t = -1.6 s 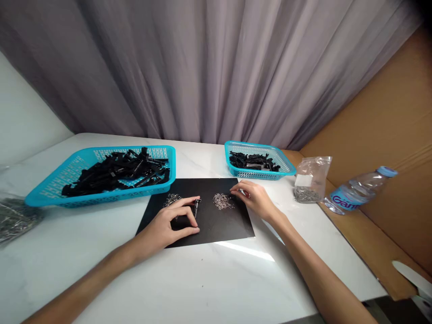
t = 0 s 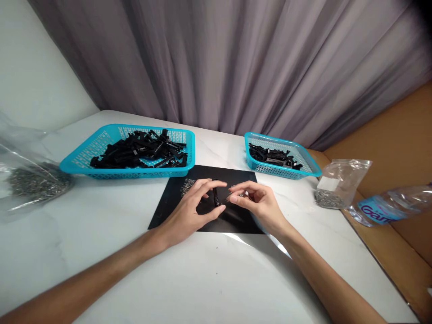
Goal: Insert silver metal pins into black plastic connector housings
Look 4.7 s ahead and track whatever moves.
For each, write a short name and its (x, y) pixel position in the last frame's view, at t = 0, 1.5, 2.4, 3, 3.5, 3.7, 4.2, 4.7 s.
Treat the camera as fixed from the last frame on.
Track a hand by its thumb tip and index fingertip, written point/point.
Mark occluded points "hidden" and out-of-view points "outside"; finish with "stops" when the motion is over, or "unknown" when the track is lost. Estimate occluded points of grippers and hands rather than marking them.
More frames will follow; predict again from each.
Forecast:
black plastic connector housing: (216, 197) (224, 206) (222, 208) stops
left hand: (223, 206)/(226, 188) (229, 222)/(225, 192) (228, 226)/(224, 196) (227, 225)/(220, 199) stops
right hand: (231, 199)/(231, 192) (234, 197)/(233, 199) (235, 196)/(230, 196) (227, 195)/(226, 197) (226, 197)/(223, 199) (227, 197)/(223, 200) (227, 197)/(223, 201) (232, 193)/(226, 191)

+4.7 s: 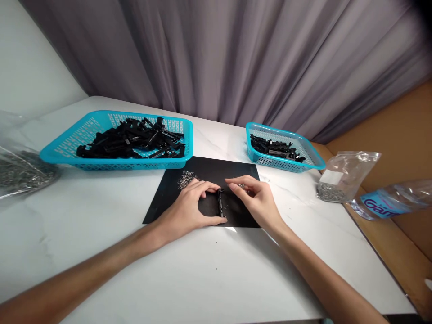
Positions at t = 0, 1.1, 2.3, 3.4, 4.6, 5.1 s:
black plastic connector housing: hidden hidden hidden hidden (210, 178) (210, 195)
left hand: (226, 218)/(220, 192) (225, 218)/(222, 194) (222, 221)/(222, 192) (149, 154)/(141, 152) (217, 188)/(205, 185) (221, 198)/(222, 182)
right hand: (231, 185)/(225, 184) (223, 186)/(225, 189) (229, 190)/(219, 193) (277, 157)/(270, 156) (232, 199)/(228, 204) (235, 198)/(232, 203)

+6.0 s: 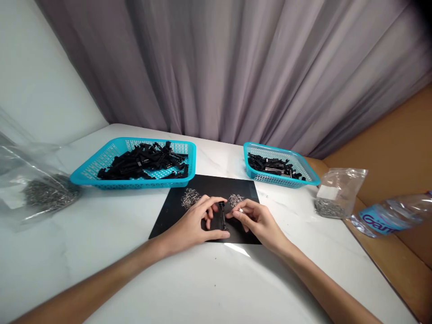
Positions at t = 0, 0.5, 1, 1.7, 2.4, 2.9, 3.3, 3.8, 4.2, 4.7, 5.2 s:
right hand: (233, 211)/(233, 214) (234, 212)/(235, 214) (236, 210)/(233, 213) (228, 203)/(227, 206) (228, 205)/(226, 210) (231, 207)/(222, 208) (227, 203)/(226, 204) (228, 201)/(228, 200) (235, 207)/(232, 205) (234, 209)/(228, 208) (236, 207)/(226, 211)

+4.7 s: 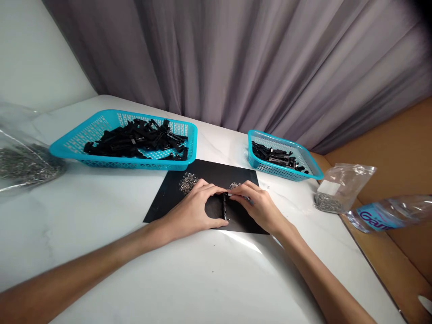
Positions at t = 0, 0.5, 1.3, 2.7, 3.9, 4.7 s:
left hand: (228, 224)/(228, 194) (230, 224)/(229, 197) (228, 225)/(231, 194) (228, 221)/(229, 192) (223, 215)/(230, 192) (227, 219)/(228, 195)
right hand: (234, 197)/(227, 195) (236, 196)/(225, 199) (235, 195)/(228, 195) (245, 184)/(245, 191) (238, 198)/(233, 198) (235, 197)/(230, 201)

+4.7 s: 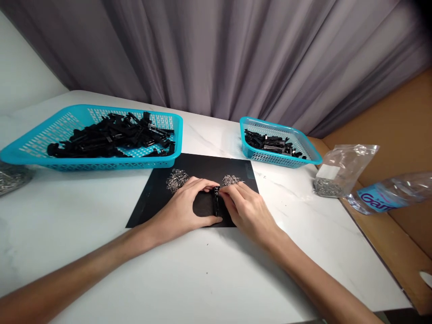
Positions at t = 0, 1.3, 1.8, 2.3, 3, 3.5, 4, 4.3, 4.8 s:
right hand: (227, 193)/(222, 198) (227, 193)/(222, 195) (225, 193)/(222, 197) (225, 193)/(224, 198) (226, 190)/(222, 195) (224, 190)/(220, 190) (225, 185)/(220, 188) (233, 177)/(232, 189) (229, 177)/(229, 185)

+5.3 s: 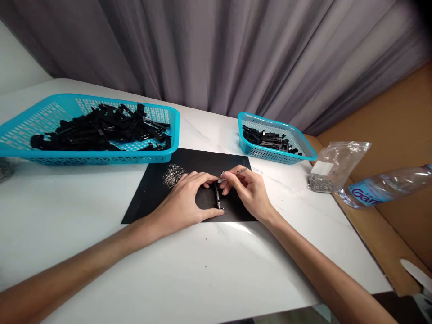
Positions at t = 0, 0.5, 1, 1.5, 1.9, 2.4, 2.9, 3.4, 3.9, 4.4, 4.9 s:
black plastic connector housing: (217, 195) (217, 196) (217, 195) (216, 196) (215, 196) (215, 194) (211, 186) (203, 176) (205, 176) (203, 175) (210, 182)
left hand: (223, 210)/(219, 187) (224, 211)/(218, 190) (224, 211)/(219, 185) (220, 210)/(217, 188) (219, 210)/(216, 188) (219, 205)/(218, 186) (218, 200)/(212, 171) (211, 192)/(201, 158) (215, 192)/(203, 158) (216, 191)/(202, 159) (220, 201)/(213, 167)
right hand: (225, 174)/(225, 183) (224, 176)/(223, 184) (239, 170)/(232, 184) (223, 188)/(216, 184) (224, 190)/(214, 184) (223, 195)/(213, 182) (232, 187)/(222, 180) (225, 195)/(217, 186) (225, 196)/(217, 187) (234, 186)/(223, 180) (225, 186)/(224, 190)

